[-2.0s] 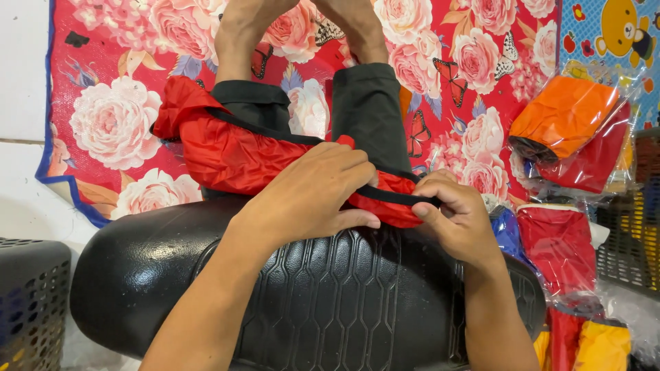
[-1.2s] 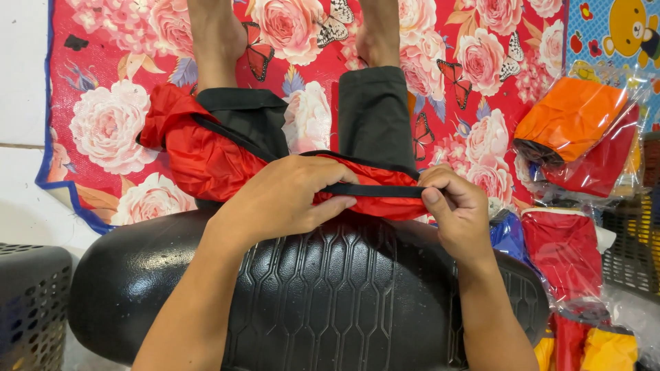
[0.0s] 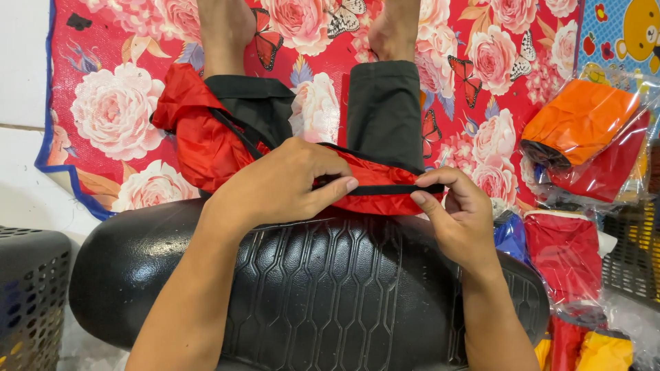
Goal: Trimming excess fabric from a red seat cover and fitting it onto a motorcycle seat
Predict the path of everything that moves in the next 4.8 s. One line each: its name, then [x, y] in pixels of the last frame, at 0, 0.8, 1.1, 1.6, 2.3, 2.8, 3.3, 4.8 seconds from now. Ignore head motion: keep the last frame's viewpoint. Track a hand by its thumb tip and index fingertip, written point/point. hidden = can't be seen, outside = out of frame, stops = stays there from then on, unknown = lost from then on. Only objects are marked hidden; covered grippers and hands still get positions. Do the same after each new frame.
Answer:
red seat cover with black trim: [229, 157] [226, 158] [227, 158] [249, 170] [241, 149] [351, 190] [349, 199] [346, 205]
left hand: [347, 182]/[342, 194] [339, 182]/[340, 178] [339, 187]/[338, 178] [360, 203]/[361, 194] [354, 168]/[322, 192] [336, 174]/[330, 175] [320, 191]/[347, 178] [364, 181]/[377, 158]
right hand: [412, 196]/[417, 183] [450, 178]/[473, 184] [463, 179]/[495, 187] [392, 195]/[392, 166] [431, 186]/[421, 188] [447, 172]/[441, 170] [437, 170]/[435, 156] [399, 183]/[404, 188]

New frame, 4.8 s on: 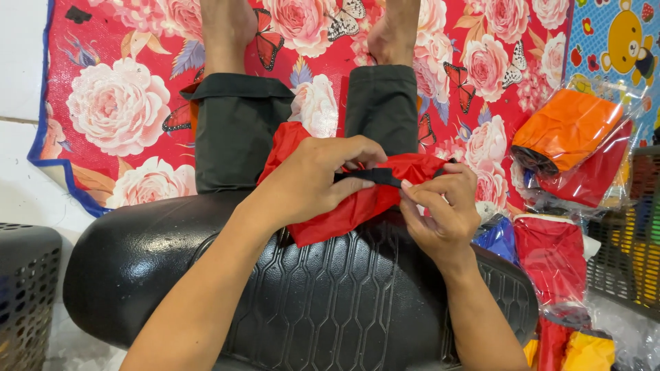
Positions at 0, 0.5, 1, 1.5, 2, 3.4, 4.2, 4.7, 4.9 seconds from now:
red seat cover with black trim: [349, 206] [351, 205] [346, 203] [346, 202] [352, 191] stops
black-handled scissors: hidden hidden hidden hidden [465, 155] [399, 173] [415, 168] [402, 174] [400, 173]
left hand: [367, 182]/[381, 160] [374, 185]/[385, 172] [365, 176]/[373, 162] [364, 176]/[373, 162] [362, 163]/[370, 148] [362, 163]/[369, 147] [360, 163]/[370, 145] [362, 163]/[367, 147] [361, 164]/[365, 149]
right hand: [400, 185]/[405, 190] [447, 180]/[450, 177] [426, 188]/[432, 191] [436, 182]/[445, 180] [453, 168]/[475, 157] [397, 187]/[422, 173] [409, 180]/[438, 169] [407, 188]/[428, 170] [404, 189]/[425, 172]

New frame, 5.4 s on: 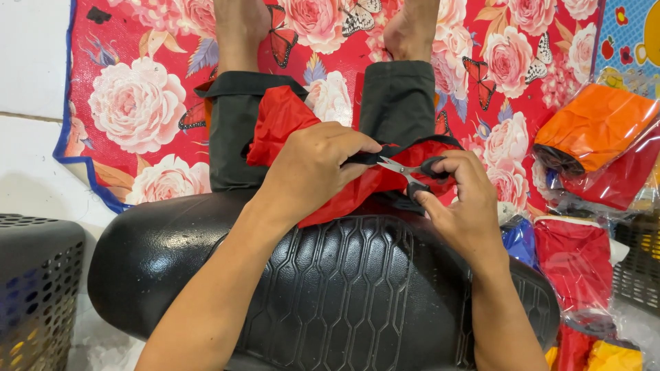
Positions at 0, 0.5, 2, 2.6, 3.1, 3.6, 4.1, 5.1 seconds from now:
black-handled scissors: [408, 171] [406, 172] [419, 176] [416, 181] [412, 180] [409, 181] [405, 180] [397, 178]
left hand: [366, 162]/[371, 148] [363, 158]/[369, 147] [371, 153]/[383, 141] [369, 158]/[383, 148] [366, 162]/[382, 151] [368, 169]/[379, 151] [367, 171]/[377, 154] [360, 170]/[369, 156]
right hand: [413, 188]/[435, 172] [410, 190]/[431, 174] [418, 197]/[444, 174] [418, 199]/[438, 178] [418, 194]/[434, 179] [411, 195]/[429, 182] [408, 195]/[426, 182] [405, 202]/[420, 179]

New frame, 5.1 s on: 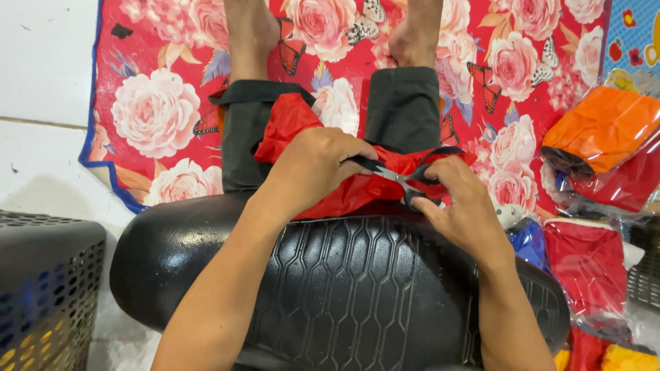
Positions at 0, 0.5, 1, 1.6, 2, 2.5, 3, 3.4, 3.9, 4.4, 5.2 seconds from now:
red seat cover with black trim: [357, 191] [358, 190] [361, 188] [360, 188] [361, 185] [364, 185] [358, 188] [367, 185] [366, 184] [368, 182] [372, 188]
black-handled scissors: [403, 180] [399, 181] [396, 177] [398, 177] [418, 167] [420, 175] [400, 181] [415, 174] [411, 176] [408, 173] [405, 177]
left hand: [365, 171]/[374, 158] [362, 169]/[371, 155] [359, 174]/[368, 160] [359, 174]/[367, 160] [371, 164]/[382, 152] [374, 162]/[390, 146] [373, 160]/[385, 146] [369, 157]/[383, 146] [371, 158]/[383, 146] [372, 156]/[382, 144] [368, 166]/[379, 152]
right hand: [411, 203]/[426, 181] [407, 200]/[421, 180] [406, 200]/[416, 177] [405, 194]/[413, 177] [417, 191]/[434, 169] [428, 191]/[440, 162] [412, 195]/[423, 171] [422, 191]/[440, 169] [415, 193]/[433, 173] [412, 195]/[429, 174] [409, 192]/[427, 181]

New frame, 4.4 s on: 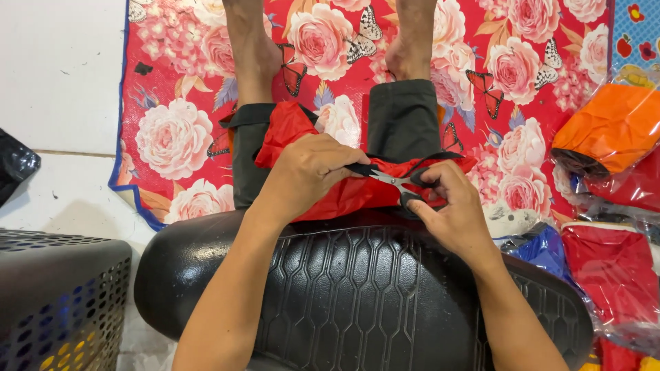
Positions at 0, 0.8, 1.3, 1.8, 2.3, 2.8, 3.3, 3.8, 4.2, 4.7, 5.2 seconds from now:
black-handled scissors: [400, 182] [397, 186] [392, 188] stops
left hand: [357, 169]/[364, 157] [355, 178]/[363, 164] [355, 178]/[362, 164] [354, 179]/[362, 165] [353, 179]/[362, 162] [353, 180]/[362, 165] stops

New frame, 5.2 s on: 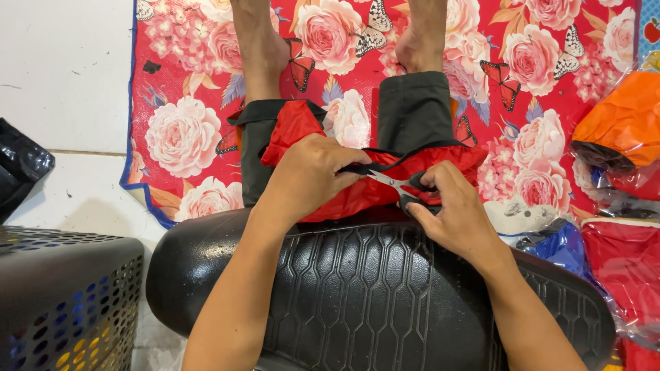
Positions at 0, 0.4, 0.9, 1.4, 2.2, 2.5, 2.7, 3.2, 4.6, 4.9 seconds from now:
black-handled scissors: [398, 184] [397, 183] [399, 182] [401, 182] [402, 182] [403, 181] [404, 182] [430, 174] [411, 185] [409, 186]
left hand: [355, 175]/[364, 159] [356, 173]/[364, 159] [358, 173]/[364, 160] [358, 175]/[365, 162] [357, 175]/[366, 161] [358, 177]/[367, 163] [359, 177]/[368, 163] [371, 173]/[378, 158] [366, 174]/[377, 162] [368, 175]/[378, 164]
right hand: [407, 202]/[424, 185] [405, 203]/[421, 185] [405, 198]/[421, 184] [408, 194]/[425, 183] [409, 194]/[424, 184] [410, 193]/[425, 183] [411, 191]/[425, 182] [436, 191]/[450, 176] [419, 197]/[433, 184] [418, 198]/[430, 185]

